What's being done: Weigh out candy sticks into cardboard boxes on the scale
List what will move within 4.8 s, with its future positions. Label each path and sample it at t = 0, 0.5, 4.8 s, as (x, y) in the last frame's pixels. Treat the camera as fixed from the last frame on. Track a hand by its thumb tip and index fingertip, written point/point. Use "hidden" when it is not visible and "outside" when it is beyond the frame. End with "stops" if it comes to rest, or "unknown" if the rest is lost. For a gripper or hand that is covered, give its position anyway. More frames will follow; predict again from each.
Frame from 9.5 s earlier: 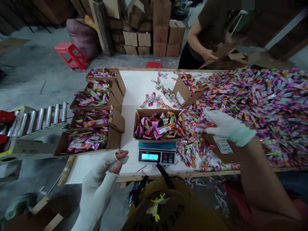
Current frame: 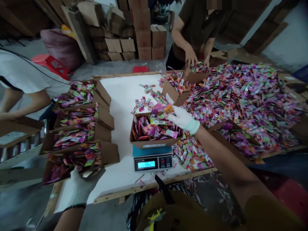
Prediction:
cardboard box of candy sticks: (81, 162) (78, 133) (78, 133)
bunch of pink and orange candy sticks: (163, 110) (179, 101) hidden
left hand: (82, 166)/(88, 168) (83, 186)/(89, 188) (111, 161)/(115, 160)
right hand: (161, 116)/(164, 114) (175, 110)/(176, 110) (165, 128)/(164, 113)

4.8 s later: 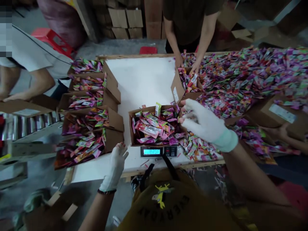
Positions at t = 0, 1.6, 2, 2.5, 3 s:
cardboard box of candy sticks: (89, 144) (87, 130) stops
few pink and orange candy sticks: hidden hidden (170, 119) (190, 118) hidden
left hand: (119, 145)/(122, 145) (84, 142)/(93, 143) (111, 168)/(115, 168) (122, 165)/(124, 163) (105, 130)/(107, 127)
right hand: (179, 119)/(178, 103) (158, 131)/(153, 121) (176, 126)/(166, 124) (199, 124)/(194, 124) (192, 137)/(180, 125)

